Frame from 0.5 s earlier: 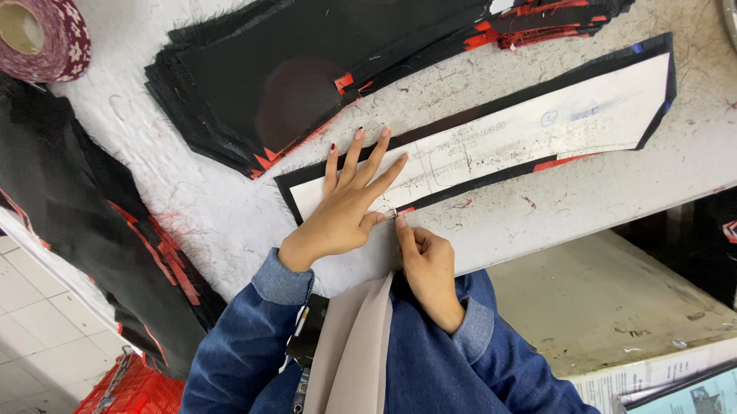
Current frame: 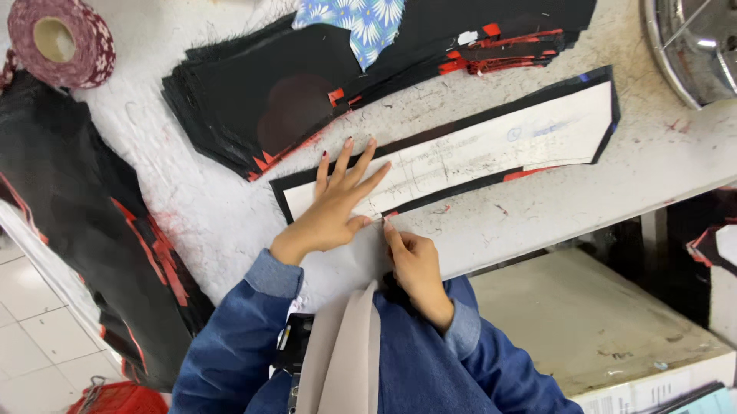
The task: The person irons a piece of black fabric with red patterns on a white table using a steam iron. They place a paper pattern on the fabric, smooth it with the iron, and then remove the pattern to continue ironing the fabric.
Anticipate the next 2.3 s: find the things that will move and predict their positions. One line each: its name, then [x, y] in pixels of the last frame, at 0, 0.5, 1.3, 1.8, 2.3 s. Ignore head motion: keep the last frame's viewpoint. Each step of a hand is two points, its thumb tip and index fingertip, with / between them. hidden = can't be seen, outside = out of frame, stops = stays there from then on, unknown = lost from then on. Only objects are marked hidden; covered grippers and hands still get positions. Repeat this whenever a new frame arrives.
steam iron: [697, 48] [697, 48] [697, 48] outside [616, 183]
black and red fabric piece with paper pattern: [449, 155] [448, 171] [436, 171] [425, 179] [432, 172]
left hand: [369, 222]/[391, 164] [356, 183]/[379, 163] [497, 180]/[488, 165] [496, 175]/[482, 168] [492, 153]/[490, 158]
right hand: [388, 227]/[387, 258] [452, 245]/[446, 231] [552, 148]/[552, 130] outside [557, 231]/[582, 197]

